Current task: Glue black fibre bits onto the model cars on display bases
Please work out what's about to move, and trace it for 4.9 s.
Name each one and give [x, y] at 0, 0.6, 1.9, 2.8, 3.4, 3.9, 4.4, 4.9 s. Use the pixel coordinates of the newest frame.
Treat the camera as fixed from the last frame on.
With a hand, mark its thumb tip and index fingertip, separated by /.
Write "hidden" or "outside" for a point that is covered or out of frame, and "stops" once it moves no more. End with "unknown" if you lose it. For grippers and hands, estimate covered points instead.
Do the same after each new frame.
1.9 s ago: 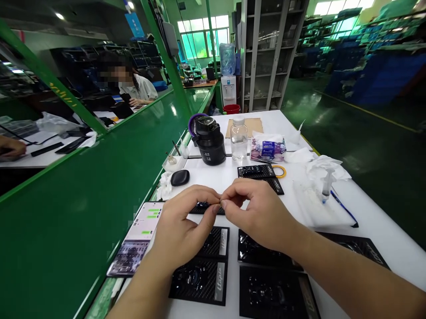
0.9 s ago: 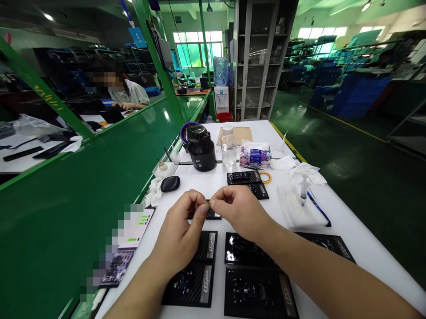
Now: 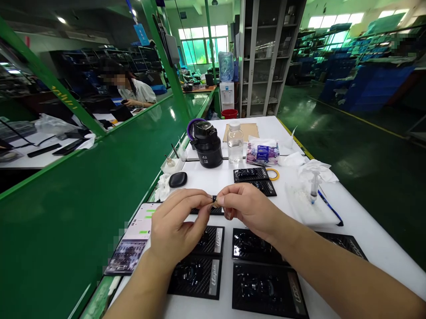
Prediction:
model car on black display base: [207, 209] [207, 205] [211, 199] stops
left hand: [206, 205]/[211, 205] [202, 194]/[203, 197] [209, 195]/[209, 192] [211, 195]/[209, 185] [211, 194]/[208, 182] [210, 195]/[207, 181] [211, 194]/[199, 171] [210, 196]/[202, 172]
right hand: [217, 203]/[218, 207] [227, 210]/[221, 205] [220, 213]/[215, 198] [220, 210]/[214, 196] [219, 214]/[213, 199] [218, 212]/[214, 201] [222, 209]/[214, 200] [220, 210]/[215, 204]

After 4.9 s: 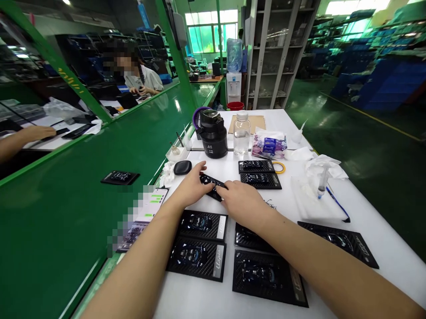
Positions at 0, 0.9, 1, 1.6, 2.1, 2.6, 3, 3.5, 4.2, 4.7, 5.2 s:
model car on black display base: [213, 186] [170, 185] [72, 215] outside stops
model car on black display base: [120, 177] [120, 177] [120, 177] [120, 177] [131, 176] [166, 171] [298, 194] [272, 193] [272, 193] [274, 192] [254, 200]
glue syringe: [323, 182] [323, 182] [323, 182] [323, 182] [354, 161] outside outside [397, 158] [383, 159] [380, 155] [315, 182]
left hand: [215, 184]/[207, 161] [163, 199]/[146, 161] [103, 218]/[76, 181] [81, 203]/[53, 211] unknown
right hand: [225, 199]/[219, 192] [231, 196]/[228, 202] [231, 198]/[231, 203] [236, 191]/[232, 195] [310, 158]/[332, 131] outside/[382, 102] unknown

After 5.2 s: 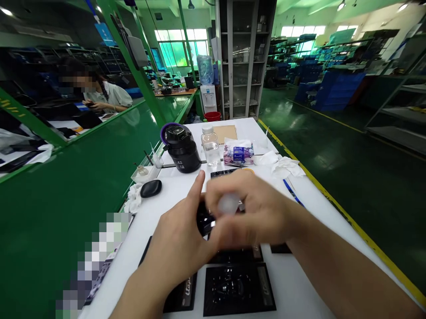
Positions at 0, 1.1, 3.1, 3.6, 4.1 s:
model car on black display base: [207, 220] [183, 190] stops
glue syringe: [228, 205] [273, 183] stops
smartphone: [99, 264] [99, 266] outside hidden hidden
left hand: [213, 225]/[200, 173] [87, 276]/[68, 271] outside unknown
right hand: [221, 223]/[238, 213] [275, 172]/[286, 152] [282, 166]/[284, 160] [282, 169]/[282, 164] outside/[198, 305]

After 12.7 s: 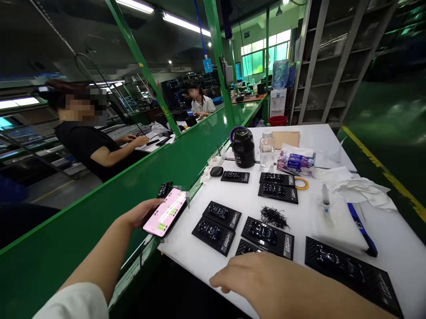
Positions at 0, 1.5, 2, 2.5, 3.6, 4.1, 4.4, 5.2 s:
model car on black display base: [164, 190] hidden hidden hidden [292, 192] [293, 192] [294, 195] [239, 184]
glue syringe: [326, 197] hidden [359, 181] [370, 176] [363, 207] [359, 208] [360, 208] [345, 187]
smartphone: [165, 212] [194, 200] stops
right hand: outside/[211, 291] [330, 192]/[328, 176] [357, 175]/[353, 166] [361, 175]/[350, 162] [383, 184]/[360, 228] [372, 187]/[356, 227] [379, 183]/[356, 223] [357, 172]/[350, 181]

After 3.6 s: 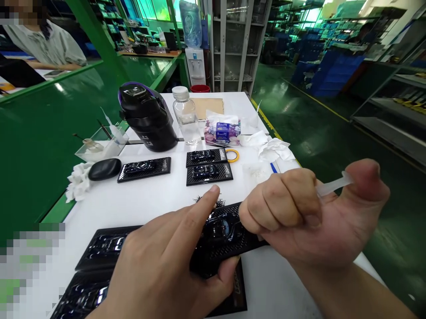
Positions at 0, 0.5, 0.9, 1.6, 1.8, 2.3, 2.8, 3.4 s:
model car on black display base: [225, 232] [226, 235] [227, 235] [119, 210] [140, 201] [123, 200] stops
glue syringe: [318, 191] [314, 193] [313, 192] [272, 157] [264, 168] [264, 164] [264, 161] [264, 161]
small black fibre bit: hidden hidden hidden hidden hidden hidden [192, 205] [197, 221]
left hand: [216, 247]/[215, 191] [217, 246]/[215, 186] [215, 246]/[211, 186] [135, 213]/[132, 159] [139, 207]/[142, 169] [195, 200]/[195, 203] [183, 202]/[185, 210] [188, 223]/[194, 227]
right hand: [365, 154]/[318, 221] [356, 164]/[313, 222] [354, 151]/[311, 216] [281, 138]/[274, 150] [254, 154]/[251, 162] [261, 162]/[258, 162] [215, 212]/[208, 210] [207, 222]/[204, 226]

